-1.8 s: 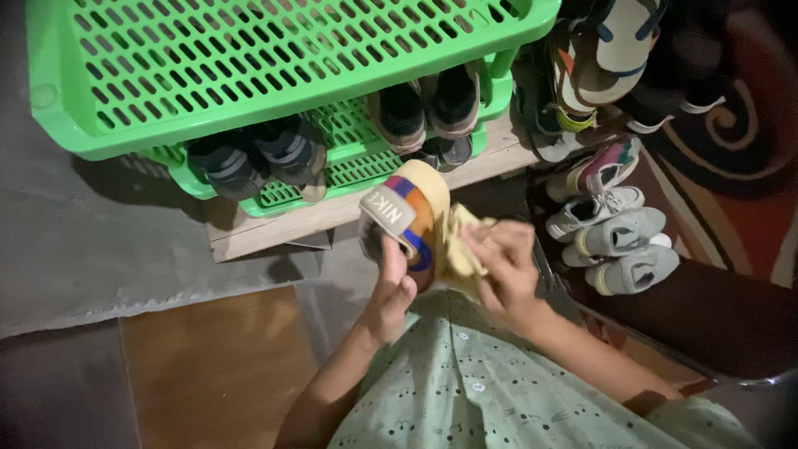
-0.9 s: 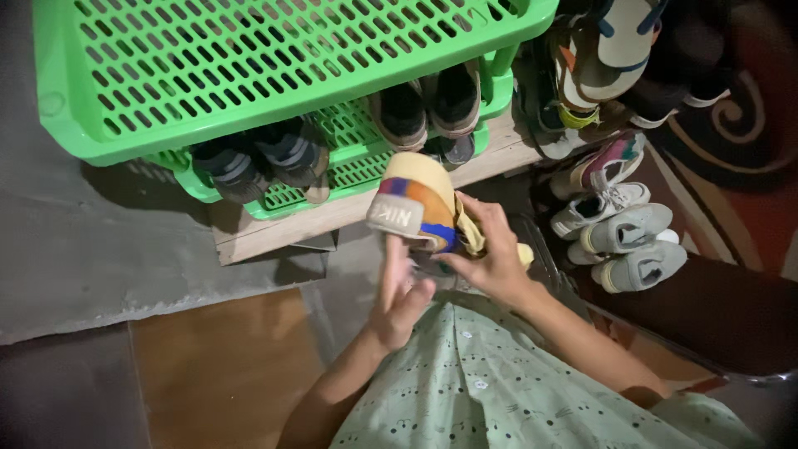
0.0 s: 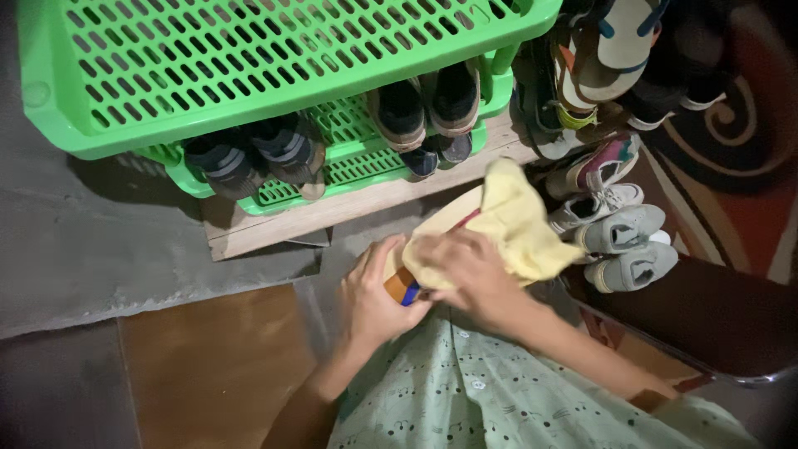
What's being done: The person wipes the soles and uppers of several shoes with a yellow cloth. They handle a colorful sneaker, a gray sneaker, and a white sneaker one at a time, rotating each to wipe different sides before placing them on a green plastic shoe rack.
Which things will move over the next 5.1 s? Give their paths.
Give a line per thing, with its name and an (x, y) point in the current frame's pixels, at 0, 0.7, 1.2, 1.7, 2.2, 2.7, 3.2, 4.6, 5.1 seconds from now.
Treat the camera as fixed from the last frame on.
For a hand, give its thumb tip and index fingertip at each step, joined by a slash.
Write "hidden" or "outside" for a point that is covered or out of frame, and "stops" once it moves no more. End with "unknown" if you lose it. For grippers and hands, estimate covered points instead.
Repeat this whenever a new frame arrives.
colorful Nike sneaker: (436, 231) (416, 253) (414, 262) (426, 258) (413, 266) (419, 261) (415, 236) (320, 249) (300, 256)
yellow cloth: (509, 231) (495, 235) (512, 225) (490, 229) (503, 219) (483, 215) (470, 239) (389, 278) (379, 268)
left hand: (440, 288)/(401, 237) (411, 302)/(388, 248) (386, 307)/(366, 256) (396, 302)/(374, 255) (378, 318)/(364, 273) (395, 314)/(378, 277) (413, 302)/(384, 278) (341, 281)/(290, 252) (299, 285)/(271, 247)
right hand: (434, 297)/(423, 253) (460, 287)/(435, 271) (511, 223)/(514, 192) (504, 232)/(482, 211) (511, 237)/(502, 210) (508, 222)/(477, 211) (465, 282)/(460, 242) (393, 285)/(360, 279) (397, 288)/(371, 277)

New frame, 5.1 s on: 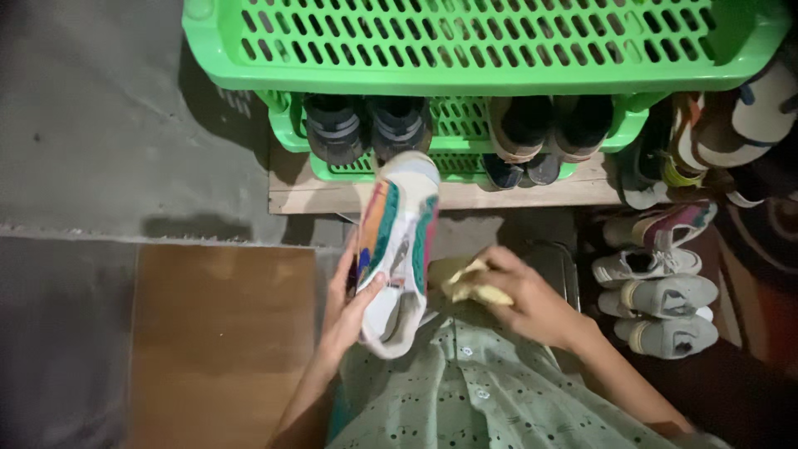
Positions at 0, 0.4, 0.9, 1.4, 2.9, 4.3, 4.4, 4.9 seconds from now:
colorful Nike sneaker: (399, 249) (394, 248) (412, 213) (431, 202) (432, 174) stops
yellow cloth: (469, 282) (464, 259) (458, 265) (494, 281) (483, 245) (710, 318) (688, 313) (633, 279)
left hand: (382, 275)/(358, 229) (378, 266)/(362, 234) (405, 224)/(389, 208) (425, 200)/(405, 189) (452, 250)/(467, 209) (651, 317)/(671, 291) (648, 316)/(657, 291) (635, 260)/(639, 240)
right hand: (482, 307)/(460, 289) (468, 273)/(457, 242) (421, 282)/(423, 237) (424, 257)/(440, 235) (483, 249)/(492, 223) (753, 315)/(758, 299) (722, 297)/(746, 290) (658, 260)/(682, 258)

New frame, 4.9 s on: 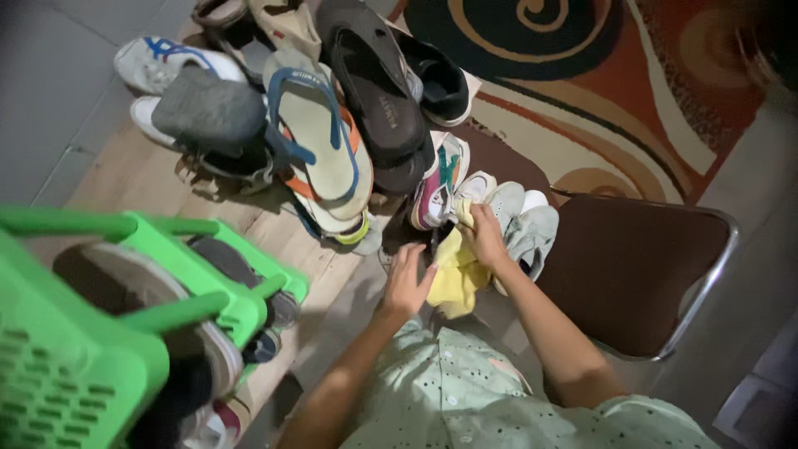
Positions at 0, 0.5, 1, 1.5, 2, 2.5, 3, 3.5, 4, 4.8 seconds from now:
colorful Nike sneaker: (439, 178) (434, 190) (440, 198) (475, 258) (455, 296) outside outside outside outside outside
yellow cloth: (458, 268) (473, 241) (483, 265) (501, 282) (492, 339) outside outside outside outside outside
left hand: (435, 267)/(422, 244) (438, 241)/(436, 223) (435, 252)/(438, 245) (458, 353)/(450, 349) (468, 412)/(442, 396) outside outside outside outside outside
right hand: (459, 223)/(469, 208) (482, 225)/(499, 217) (493, 252)/(517, 231) (487, 290)/(508, 250) (472, 366)/(491, 312) outside/(371, 447) outside outside outside outside

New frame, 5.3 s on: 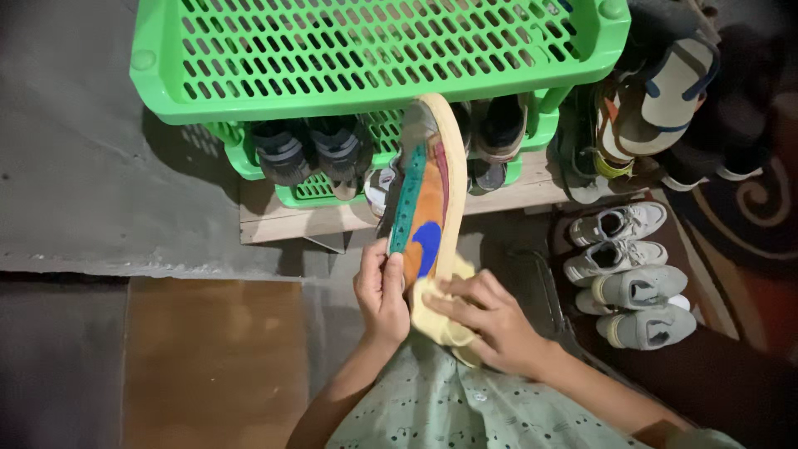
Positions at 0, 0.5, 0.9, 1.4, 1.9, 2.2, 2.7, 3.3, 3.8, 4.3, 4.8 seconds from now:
colorful Nike sneaker: (425, 200) (428, 211) (436, 216) (441, 227) (438, 231) (448, 230) (414, 241) (411, 251) (414, 260) (403, 277) (411, 281)
yellow cloth: (443, 309) (453, 286) (478, 251) (502, 224) (513, 247) (512, 232) (490, 237) (502, 243) (464, 288) (480, 266) (500, 276)
left hand: (395, 256)/(401, 248) (390, 258)/(394, 245) (393, 263)/(397, 251) (399, 276)/(399, 266) (397, 286)/(401, 276) (419, 288)/(415, 272) (422, 273)/(419, 264) (413, 275)/(415, 265) (412, 270)/(412, 262) (446, 307)/(412, 289) (426, 329)/(389, 297)
right hand: (456, 327)/(429, 293) (460, 305)/(448, 264) (479, 269)/(486, 216) (517, 239)/(519, 184) (503, 253)/(531, 202) (471, 247)/(525, 182) (503, 247)/(486, 198) (501, 252)/(499, 205) (472, 309)/(461, 281) (478, 283)/(465, 259) (480, 297)/(477, 250)

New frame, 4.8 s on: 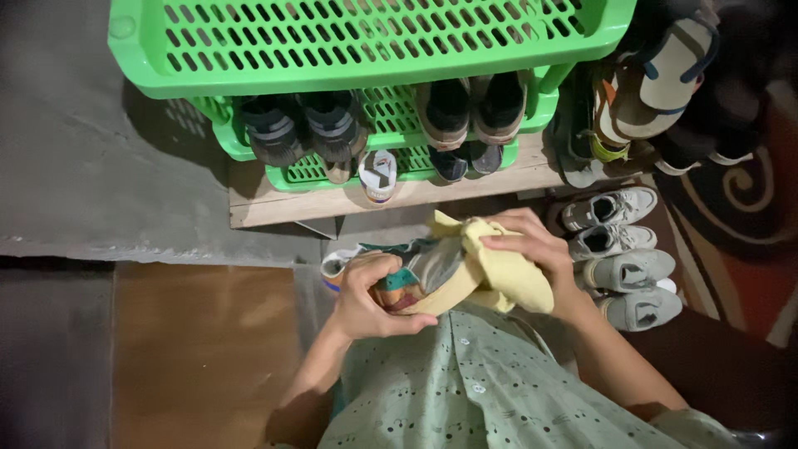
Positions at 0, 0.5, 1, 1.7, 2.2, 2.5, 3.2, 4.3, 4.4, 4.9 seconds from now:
colorful Nike sneaker: (414, 272) (443, 273) (418, 245) (404, 248) (438, 250) (444, 225) (427, 253) (430, 260) (429, 258) (421, 244)
yellow cloth: (505, 268) (509, 276) (477, 283) (479, 275) (480, 282) (468, 263) (484, 252) (524, 293) (518, 292) (479, 273)
left hand: (428, 321)/(391, 288) (449, 319)/(430, 263) (414, 289)/(403, 257) (392, 296)/(373, 266) (425, 303)/(414, 255) (412, 282)/(417, 254) (394, 293)/(393, 277) (372, 282)/(391, 252) (407, 270)/(429, 246) (404, 272)/(408, 235)
right hand: (484, 288)/(483, 241) (480, 293)/(491, 238) (458, 299)/(459, 253) (488, 285)/(468, 247) (459, 281)/(457, 236) (449, 286)/(441, 255) (474, 276)/(454, 263) (503, 287)/(483, 260) (493, 284)/(478, 256) (485, 290)/(448, 274)

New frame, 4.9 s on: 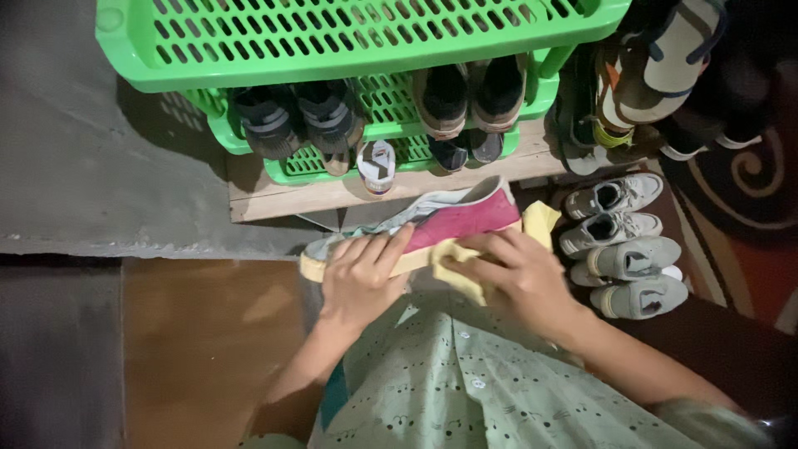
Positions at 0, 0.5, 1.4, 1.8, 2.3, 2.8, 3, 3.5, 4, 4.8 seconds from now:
colorful Nike sneaker: (421, 233) (410, 239) (423, 246) (420, 259) (423, 259) (446, 222) (450, 207) (438, 226) (444, 230) (430, 223)
yellow cloth: (480, 262) (516, 252) (484, 268) (490, 269) (514, 262) (498, 281) (487, 263) (482, 270) (452, 267) (490, 232)
left hand: (405, 262)/(408, 225) (392, 267)/(395, 233) (452, 280)/(417, 225) (439, 291)/(403, 232) (430, 308)/(423, 271) (401, 265)/(415, 228) (412, 242)/(385, 192) (418, 255)/(407, 213) (425, 263)/(418, 220) (414, 253)/(405, 217)
right hand: (486, 278)/(449, 263) (504, 274)/(500, 245) (466, 291)/(459, 257) (482, 291)/(477, 264) (497, 286)/(494, 244) (487, 302)/(468, 287) (465, 296)/(447, 288) (476, 294)/(455, 251) (430, 293)/(447, 245) (428, 282)/(419, 246)

